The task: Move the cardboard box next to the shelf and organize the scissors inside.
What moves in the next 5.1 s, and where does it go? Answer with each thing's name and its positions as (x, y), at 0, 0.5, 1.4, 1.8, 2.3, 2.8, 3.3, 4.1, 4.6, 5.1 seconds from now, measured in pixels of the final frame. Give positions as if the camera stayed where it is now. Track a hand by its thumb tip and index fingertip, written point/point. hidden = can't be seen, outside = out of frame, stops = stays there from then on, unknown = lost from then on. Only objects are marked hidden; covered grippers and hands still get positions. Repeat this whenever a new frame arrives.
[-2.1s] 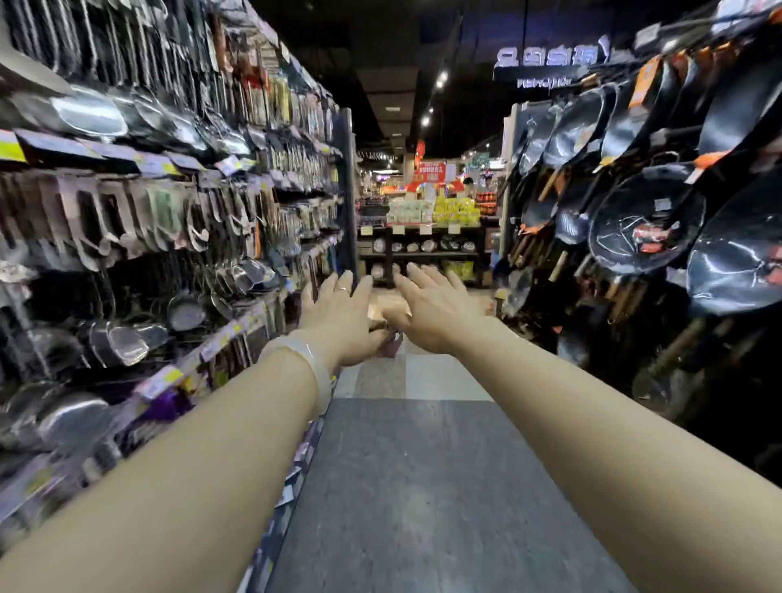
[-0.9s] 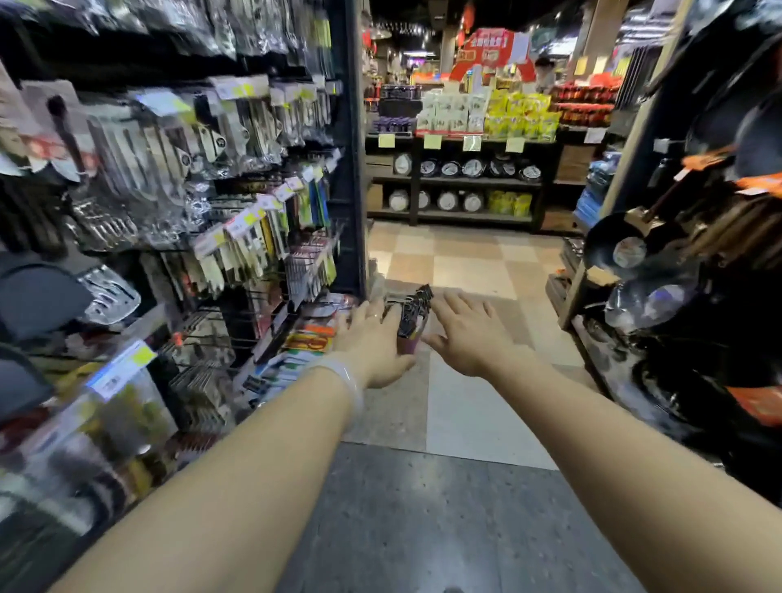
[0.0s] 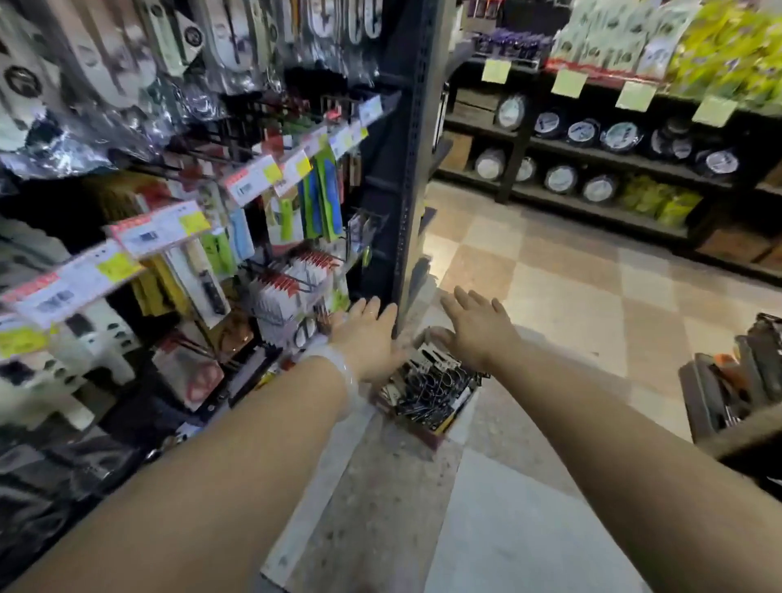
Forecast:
black scissors in cream card pack: hidden hidden (412, 380) (414, 380) (394, 361) (389, 369) (378, 359) (268, 469) outside outside
black scissors in cream card pack: hidden hidden hidden hidden (425, 377) (426, 373) (408, 348) (304, 440) outside outside
left hand: (411, 344)/(393, 296) (419, 314)/(402, 292) (402, 382)/(395, 381) (407, 378)/(402, 375) (389, 355)/(391, 354) (390, 367)/(387, 363) (383, 359)/(373, 356) (276, 473)/(263, 471) outside outside
right hand: (429, 324)/(442, 294) (417, 312)/(412, 294) (402, 375)/(412, 365) (406, 370)/(413, 363) (406, 346)/(414, 352) (415, 376)/(421, 365) (404, 351)/(401, 343) (305, 445)/(294, 428) (171, 592)/(162, 571) outside/(105, 586)

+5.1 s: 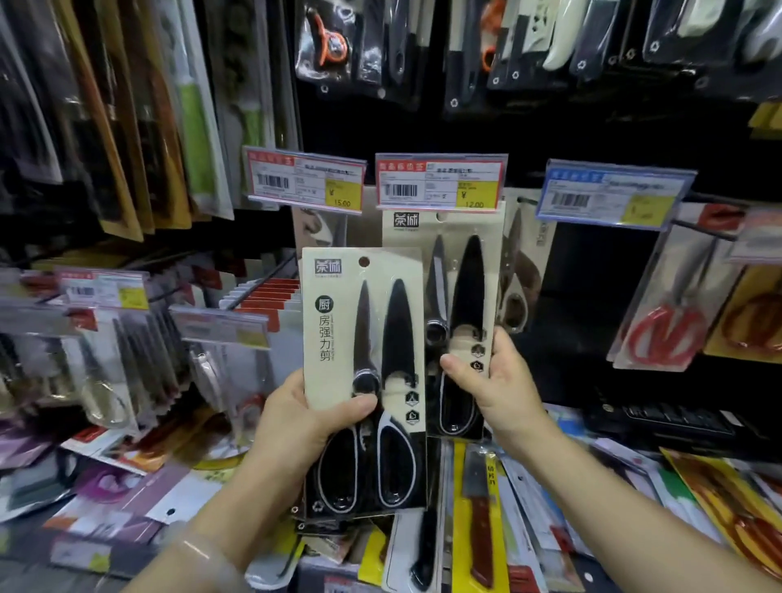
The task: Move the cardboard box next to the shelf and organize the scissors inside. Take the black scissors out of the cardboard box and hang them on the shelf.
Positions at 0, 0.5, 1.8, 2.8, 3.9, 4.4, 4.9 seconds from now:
black scissors in cream card pack: (364, 381) (377, 390) (366, 406) (411, 378) (440, 284) stops
black scissors in cream card pack: (450, 318) (456, 303) (443, 307) (450, 242) hidden hidden hidden
left hand: (372, 407)/(354, 373) (388, 423)/(367, 388) (381, 451)/(356, 408) (419, 404)/(395, 371) (464, 372)/(431, 347) outside outside
right hand: (438, 359)/(452, 332) (447, 345)/(458, 321) (434, 348)/(443, 325) (438, 352)/(432, 353) (498, 345)/(513, 336) outside outside

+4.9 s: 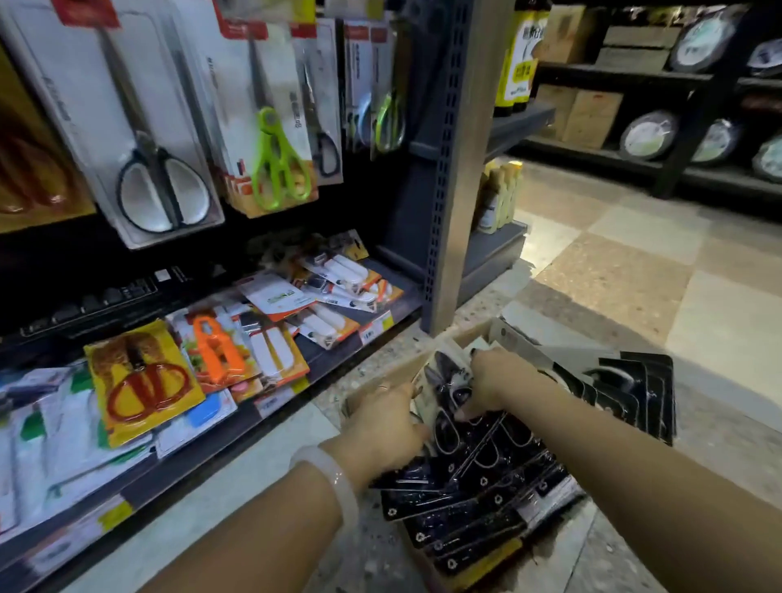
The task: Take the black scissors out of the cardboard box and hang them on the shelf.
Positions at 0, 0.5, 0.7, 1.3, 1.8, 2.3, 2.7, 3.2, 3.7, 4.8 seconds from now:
black scissors in cream card pack: (455, 406) (468, 397) (459, 368) (384, 369) (347, 383) (75, 409) outside hidden hidden hidden
black scissors in cream card pack: hidden hidden (500, 436) (469, 413) (460, 385) (210, 353) outside hidden hidden hidden
left hand: (425, 421)/(417, 394) (434, 402)/(425, 410) (445, 366)/(451, 385) (394, 373)/(374, 366) (357, 391)/(339, 378) (87, 436)/(83, 412) outside unknown
right hand: (453, 419)/(476, 380) (486, 376)/(495, 375) (482, 368)/(489, 361) (446, 400)/(473, 387) (461, 385)/(465, 367) (228, 395)/(238, 356) outside unknown

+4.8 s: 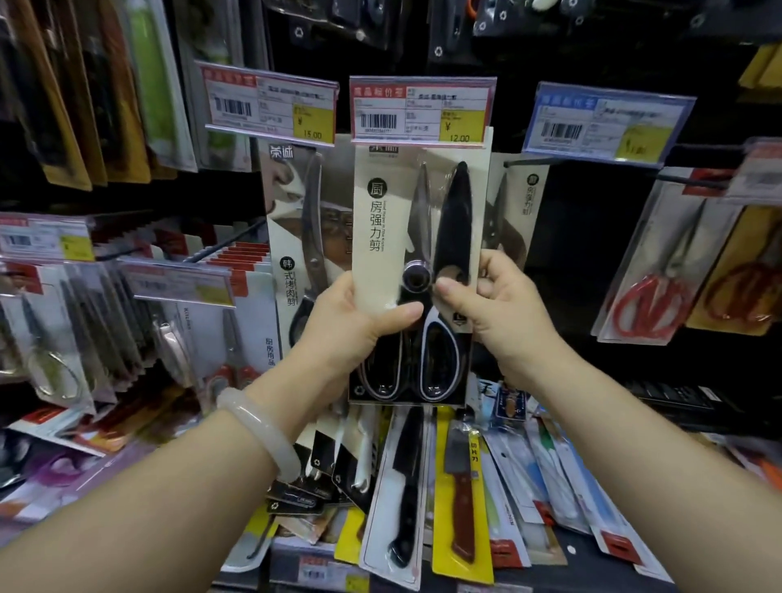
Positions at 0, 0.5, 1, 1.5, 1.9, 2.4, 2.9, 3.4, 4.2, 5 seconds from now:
black scissors in cream card pack: (415, 269) (417, 248) (417, 248) (417, 248) (417, 248) (417, 248) (417, 248) (417, 248) (417, 248) hidden
black scissors in cream card pack: hidden hidden outside outside outside outside outside outside (566, 381) (297, 377)
black scissors in cream card pack: hidden hidden hidden hidden hidden hidden outside outside (743, 397) (416, 269)
left hand: (419, 312)/(401, 275) (411, 313)/(346, 281) (753, 530)/(695, 470) outside outside outside outside outside (611, 434)/(559, 393) (304, 432)/(294, 390)
right hand: (435, 282)/(444, 261) (448, 298)/(476, 293) (758, 537)/(764, 532) outside outside outside outside outside (672, 445)/(690, 407) (410, 312)/(422, 292)

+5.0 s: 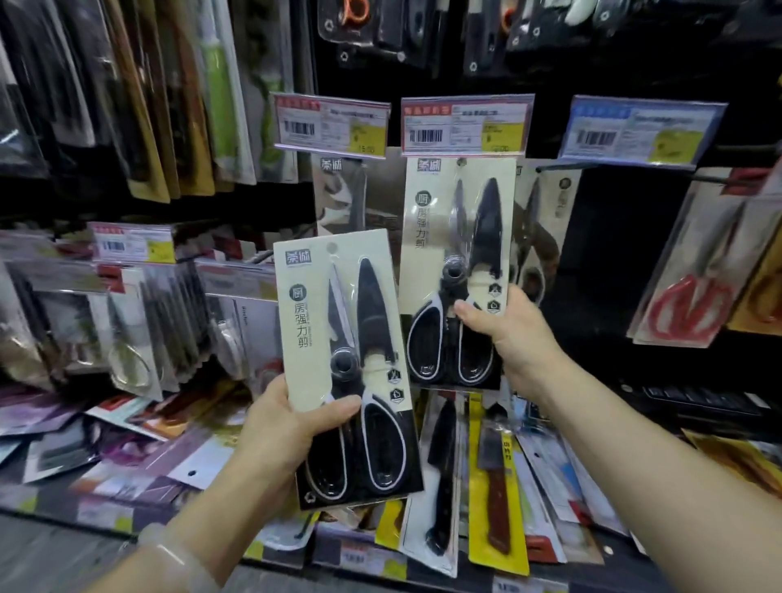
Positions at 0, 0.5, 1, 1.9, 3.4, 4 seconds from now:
black scissors in cream card pack: (347, 367) (419, 343) (460, 264) (454, 254) hidden hidden
black scissors in cream card pack: (456, 269) (453, 193) hidden hidden hidden hidden
left hand: (358, 414)/(345, 378) (424, 391)/(400, 354) (463, 308)/(431, 276) (459, 288)/(405, 245) outside outside
right hand: (449, 309)/(459, 291) (434, 365)/(441, 337) (474, 285)/(477, 261) (463, 270)/(474, 257) outside outside

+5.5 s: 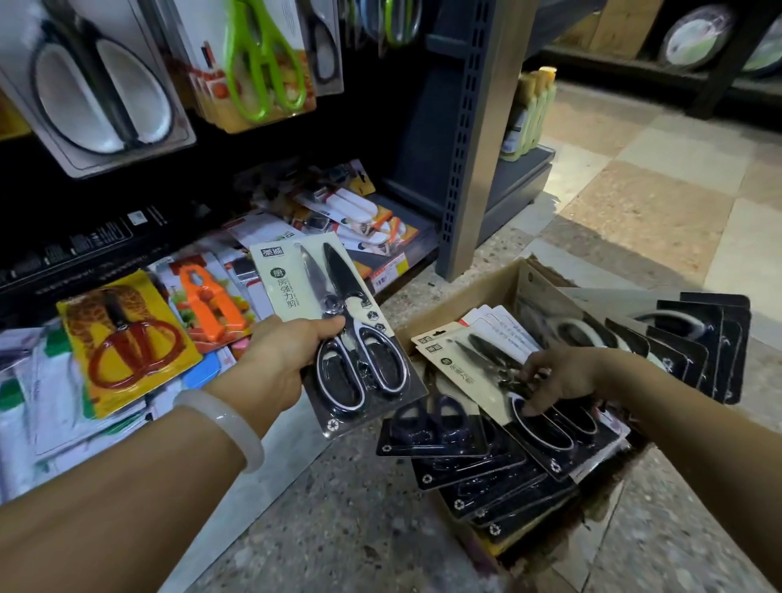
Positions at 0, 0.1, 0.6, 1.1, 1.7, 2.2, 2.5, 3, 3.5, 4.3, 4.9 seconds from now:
black scissors in cream card pack: (337, 328) (345, 326) (339, 322) (80, 320) hidden hidden hidden hidden hidden hidden hidden
black scissors in cream card pack: (516, 394) (519, 394) (528, 332) (165, 231) hidden hidden hidden hidden hidden hidden hidden
left hand: (353, 322)/(325, 317) (361, 319)/(330, 316) (356, 317)/(329, 303) (98, 326)/(89, 287) unknown
right hand: (523, 417)/(521, 384) (525, 420)/(523, 377) (523, 338)/(533, 311) (218, 275)/(252, 225) unknown

